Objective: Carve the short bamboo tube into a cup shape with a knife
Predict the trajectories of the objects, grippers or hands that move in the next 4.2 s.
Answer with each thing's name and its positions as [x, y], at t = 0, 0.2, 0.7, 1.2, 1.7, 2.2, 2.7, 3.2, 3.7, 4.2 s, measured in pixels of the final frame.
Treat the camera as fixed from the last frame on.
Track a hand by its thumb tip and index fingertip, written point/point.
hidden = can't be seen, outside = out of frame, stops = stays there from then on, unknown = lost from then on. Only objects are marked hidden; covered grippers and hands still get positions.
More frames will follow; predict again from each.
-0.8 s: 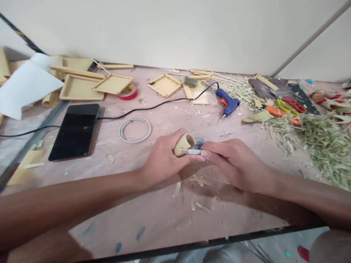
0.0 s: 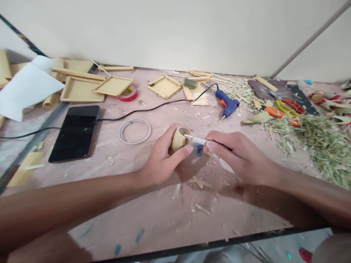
short bamboo tube: [181, 140] [184, 143] [182, 144] [180, 147] [179, 145] [184, 148] [181, 145] [181, 144] [176, 136] [178, 138]
craft knife with dark handle: [208, 143] [206, 150] [205, 151] [215, 129] [212, 137] [214, 131] [210, 130] [205, 138] [198, 144] [196, 147]
left hand: [195, 145]/[191, 138] [196, 151]/[193, 142] [202, 152]/[190, 147] [189, 145]/[191, 137] [189, 146]/[188, 139] [197, 160]/[190, 142] [194, 152]/[187, 139] [195, 149]/[186, 136] [192, 147]/[184, 130] [200, 148]/[183, 141]
right hand: [206, 143]/[212, 156] [202, 150]/[208, 161] [201, 153]/[206, 166] [214, 129]/[215, 144] [206, 142]/[202, 143] [212, 134]/[199, 131] [211, 138]/[203, 141] [209, 139]/[203, 144] [202, 148]/[190, 141] [202, 151]/[189, 142]

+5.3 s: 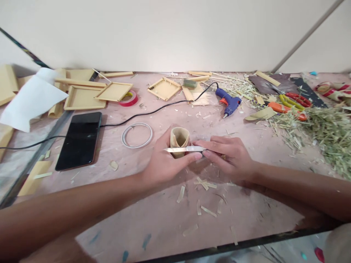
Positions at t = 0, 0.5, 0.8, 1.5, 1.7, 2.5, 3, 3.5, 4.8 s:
left hand: [204, 153]/[187, 144] [204, 151]/[187, 145] [203, 146]/[185, 147] [200, 147]/[187, 145] [200, 146]/[186, 148] [202, 151]/[188, 149] [202, 151]/[189, 154] [202, 149]/[186, 152] [201, 148]/[187, 153]

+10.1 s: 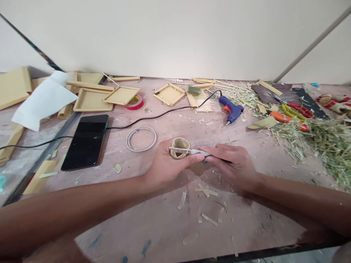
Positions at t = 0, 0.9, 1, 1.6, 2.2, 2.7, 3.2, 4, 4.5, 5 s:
left hand: [204, 156]/[188, 157] [207, 159]/[190, 151] [207, 157]/[190, 150] [207, 158]/[190, 151] [206, 158]/[189, 151] [204, 150]/[188, 156] [205, 159]/[190, 146] [204, 153]/[188, 157] [206, 159]/[190, 150] [207, 156]/[188, 153]

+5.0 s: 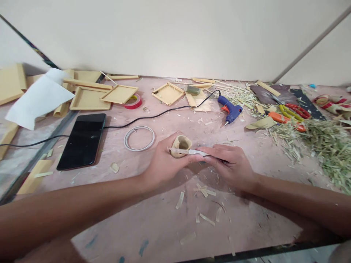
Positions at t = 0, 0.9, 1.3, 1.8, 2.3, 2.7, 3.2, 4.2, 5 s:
craft knife with dark handle: [201, 153] [201, 153] [206, 147] [202, 153] [201, 153] [206, 147] [202, 153] stops
left hand: [205, 155]/[186, 152] [204, 155]/[188, 150] [202, 152]/[186, 154] [204, 157]/[187, 147] [205, 154]/[188, 149] [205, 152]/[188, 151] [205, 155]/[189, 142] [202, 150]/[186, 150] [203, 153]/[187, 147]
right hand: [204, 157]/[194, 152] [204, 157]/[193, 152] [207, 151]/[198, 146] [205, 156]/[194, 150] [204, 157]/[193, 149] [208, 151]/[198, 144] [207, 154]/[196, 150] [204, 153]/[193, 149] [204, 155]/[192, 151]

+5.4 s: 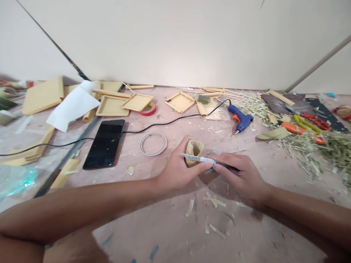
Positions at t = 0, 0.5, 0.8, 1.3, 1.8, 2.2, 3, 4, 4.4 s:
craft knife with dark handle: [212, 161] [212, 161] [221, 151] [211, 163] [219, 152] [213, 161] [219, 150] [213, 161] [213, 161]
left hand: [214, 161]/[200, 154] [213, 161]/[198, 156] [213, 159]/[198, 157] [213, 165]/[199, 155] [214, 160]/[199, 158] [215, 163]/[198, 150] [213, 158]/[196, 161] [215, 162]/[198, 157] [213, 160]/[197, 158]
right hand: [214, 165]/[203, 162] [214, 165]/[202, 160] [220, 156]/[211, 150] [214, 167]/[203, 162] [219, 158]/[209, 153] [215, 165]/[205, 159] [219, 157]/[210, 150] [215, 166]/[204, 161] [214, 166]/[203, 160]

